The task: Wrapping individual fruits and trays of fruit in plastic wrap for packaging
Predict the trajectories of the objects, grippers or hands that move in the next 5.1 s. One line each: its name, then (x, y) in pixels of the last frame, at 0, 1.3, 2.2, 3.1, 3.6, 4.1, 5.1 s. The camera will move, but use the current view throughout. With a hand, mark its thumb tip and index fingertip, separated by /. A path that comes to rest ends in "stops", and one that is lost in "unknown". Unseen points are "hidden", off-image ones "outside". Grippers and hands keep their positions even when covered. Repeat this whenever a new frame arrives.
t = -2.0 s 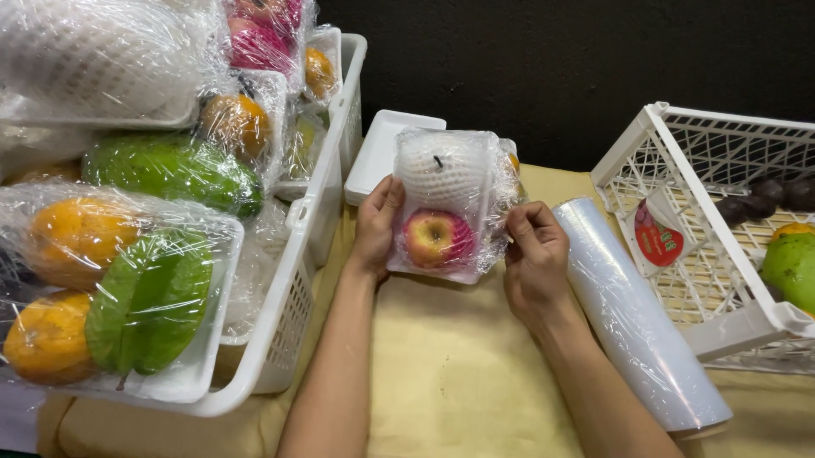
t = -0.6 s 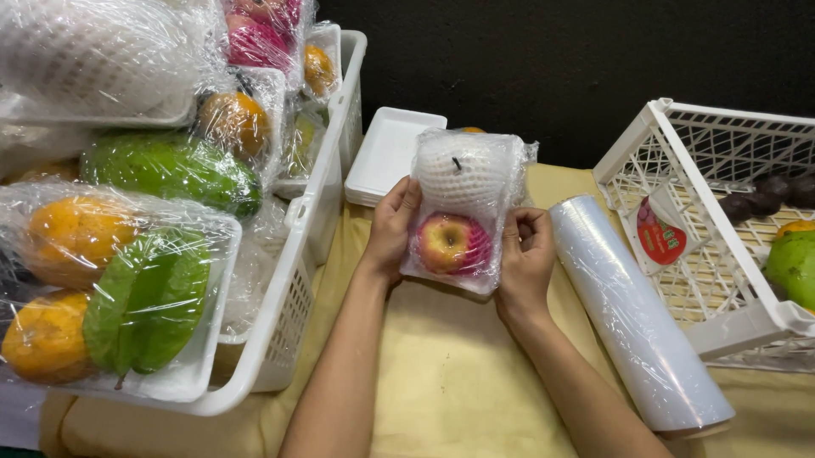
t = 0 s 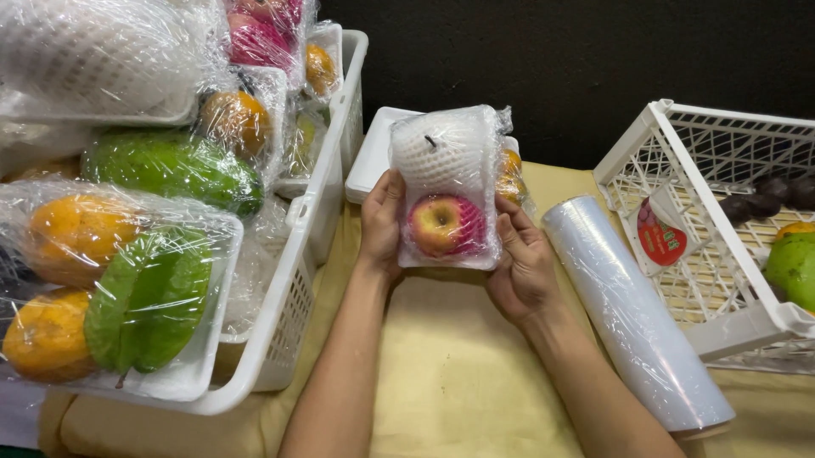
wrapped tray with apple and netted pear: (447, 188) (460, 127) (23, 138) outside (48, 151) stops
white foam tray: (374, 150) (374, 150) (374, 150) (374, 150) (374, 150) (374, 150) (412, 118)
left hand: (396, 172)/(416, 165) (372, 170)/(427, 155) (406, 187)/(434, 178) (411, 169)/(443, 166) (401, 173)/(433, 173) (411, 190)/(417, 176) (400, 169)/(402, 147)
right hand: (502, 217)/(494, 195) (549, 170)/(512, 150) (273, 90)/(230, 105) (87, 49)/(115, 92) (347, 35)/(329, 57) (445, 189)/(449, 183) (467, 174)/(467, 170)

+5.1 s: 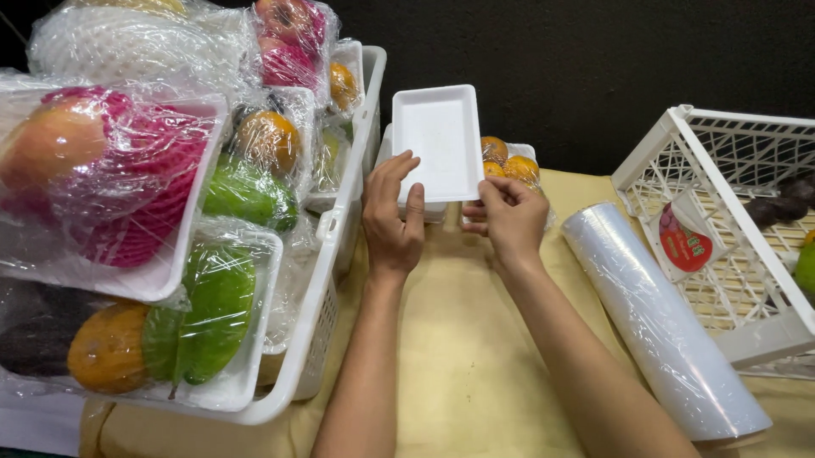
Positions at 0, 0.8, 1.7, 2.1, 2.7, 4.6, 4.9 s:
white foam tray: (437, 144) (481, 276) (485, 290) (486, 288) (487, 288) (483, 298) (483, 298)
left hand: (417, 182)/(419, 161) (411, 190)/(414, 169) (449, 251)/(460, 234) (450, 246)/(455, 234) (447, 238)/(447, 235) (451, 236)/(455, 234) (455, 238)/(459, 236)
right hand: (481, 185)/(481, 180) (546, 235)/(536, 231) (548, 238)/(546, 226) (532, 251)/(534, 242) (543, 256)/(538, 239) (781, 192)/outside (755, 196)/(787, 198)

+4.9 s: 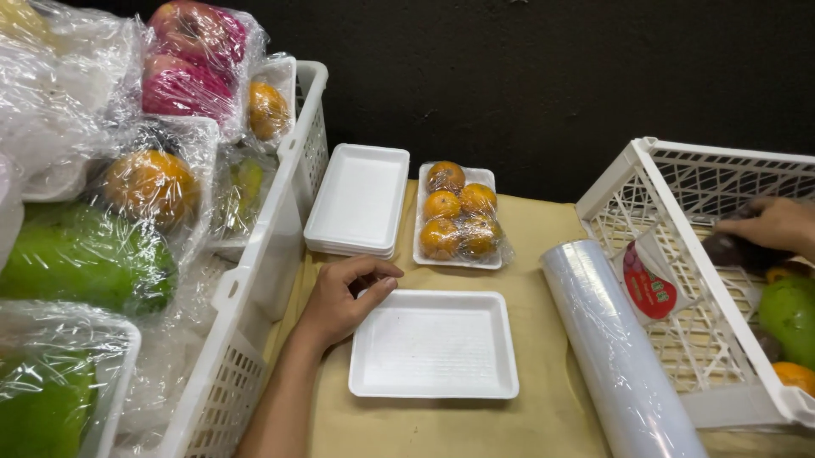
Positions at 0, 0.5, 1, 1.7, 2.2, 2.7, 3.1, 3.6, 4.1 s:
round dark salak fruit: hidden (776, 187) (602, 324) (418, 298) (368, 317) (370, 319) (375, 324) stops
pointed dark salak fruit: hidden outside (687, 272) (484, 311) (432, 313) (409, 319) (413, 322) stops
left hand: (392, 282)/(398, 278) (407, 285)/(422, 272) (585, 333)/(577, 259) (418, 297)/(421, 249) (389, 332)/(380, 283) (384, 345)/(380, 292) (384, 349)/(384, 299) (382, 342)/(388, 294) (380, 343)/(390, 294)
right hand: (712, 223)/(743, 225) (737, 197)/(777, 161) (563, 302)/(604, 255) (458, 299)/(475, 272) (429, 334)/(429, 281) (412, 339)/(410, 297) (418, 342)/(414, 302) (418, 344)/(421, 303) (415, 342)/(424, 303)

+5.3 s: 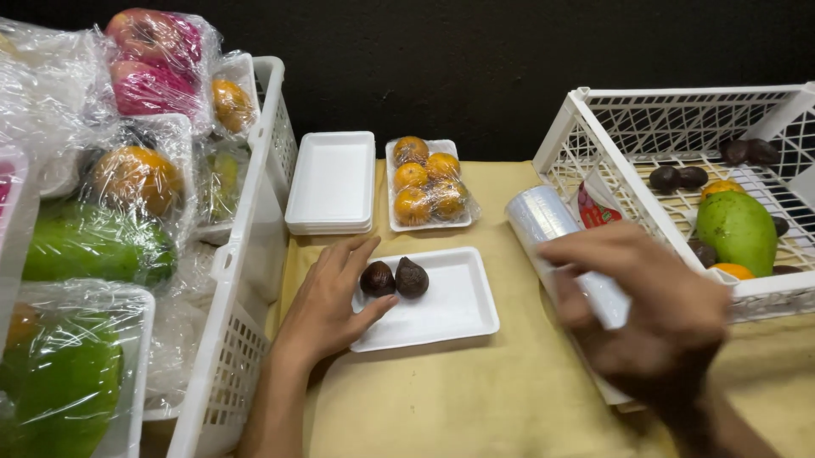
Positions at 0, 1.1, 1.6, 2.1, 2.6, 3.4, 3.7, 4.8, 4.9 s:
small dark salak fruit: (665, 179) (641, 172) (625, 171) (671, 108) (550, 157) (434, 222) (439, 255) (435, 275) (435, 275)
narrow dark salak fruit: (691, 178) hidden hidden (704, 109) (600, 167) (476, 234) (467, 258) (464, 271) (461, 275)
left hand: (392, 299)/(379, 239) (614, 215)/(619, 172) (601, 215)/(602, 180) (595, 214)/(596, 168) (575, 181)/(569, 135) (447, 241)/(434, 199) (454, 276)/(436, 237) (439, 301)/(426, 264) (440, 300)/(425, 264)
right hand: (568, 264)/(548, 250) (644, 183)/(657, 171) (622, 185)/(616, 161) (665, 126)/(679, 94) (559, 192)/(578, 106) (475, 257)/(485, 211) (462, 277)/(467, 241) (466, 294)/(459, 249) (464, 299)/(454, 257)

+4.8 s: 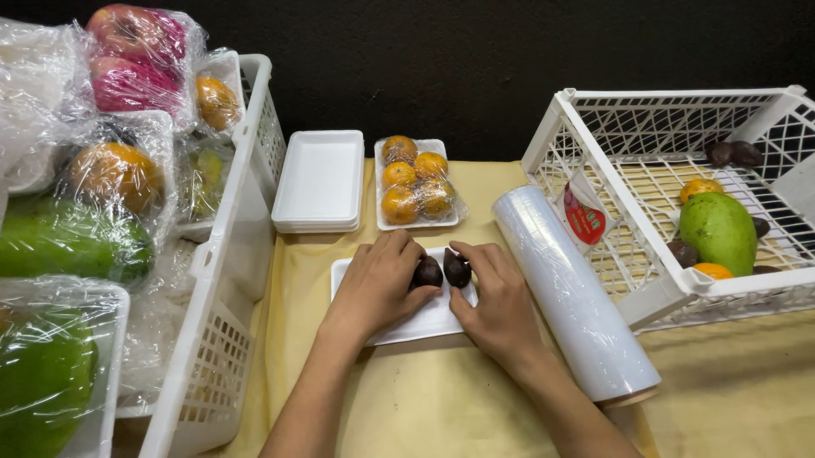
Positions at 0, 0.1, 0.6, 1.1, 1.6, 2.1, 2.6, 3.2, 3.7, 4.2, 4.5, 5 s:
round brown salak fruit: (684, 252) (684, 252) (684, 252) (684, 252) (684, 252) hidden hidden hidden hidden hidden hidden (673, 181)
left hand: (431, 298)/(419, 261) (432, 297)/(418, 261) (429, 299)/(422, 254) (453, 289)/(445, 238) (586, 297)/(596, 229) (735, 236)/(727, 246) (723, 230)/(716, 236) (705, 227)/(696, 231) (703, 216)/(689, 220) (686, 249)/(673, 237) (695, 204)/(706, 212) (674, 230)/(680, 211)
right hand: (458, 291)/(451, 246) (457, 296)/(447, 254) (452, 295)/(449, 249) (550, 302)/(559, 256) outside (762, 275)/(747, 246) (754, 276)/(732, 240) (752, 275)/(733, 242) (755, 272)/(732, 236) (754, 277)/(748, 246) (765, 231)/(789, 208) (765, 211)/(773, 210)

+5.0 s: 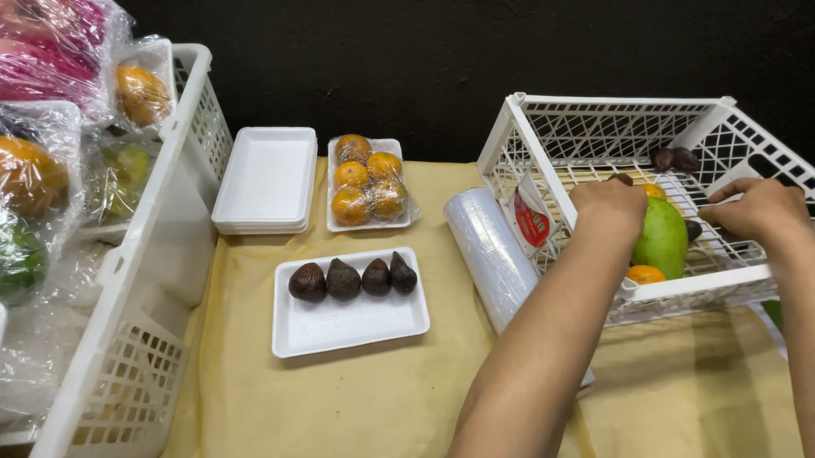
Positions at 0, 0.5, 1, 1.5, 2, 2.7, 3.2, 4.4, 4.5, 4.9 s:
narrow dark salak fruit: (402, 274) (402, 274) (402, 274) (402, 274) (402, 274) (402, 274) (402, 274) (408, 301) (405, 306) (406, 309)
oval dark salak fruit: (691, 230) (693, 227) (679, 197) (651, 140) (409, 205) (325, 305) (314, 321) stops
reddish-brown salak fruit: hidden hidden hidden (706, 167) (487, 255) (377, 286) (354, 316) (360, 312) stops
left hand: (620, 228)/(626, 209) (632, 221)/(646, 203) (643, 205)/(651, 190) (611, 147)/(611, 137) (418, 228)/(400, 197) (326, 322)/(325, 289) (315, 337)/(312, 310) (338, 332)/(339, 312) (336, 332)/(337, 310) (328, 335)/(332, 303)
right hand: (703, 210)/(710, 210) (691, 252)/(690, 240) (694, 235)/(703, 227) (622, 159)/(667, 120) (466, 202)/(486, 211) (374, 308)/(362, 270) (355, 330)/(348, 315) (400, 313)/(410, 285) (395, 315)/(405, 294) (402, 319)/(406, 296)

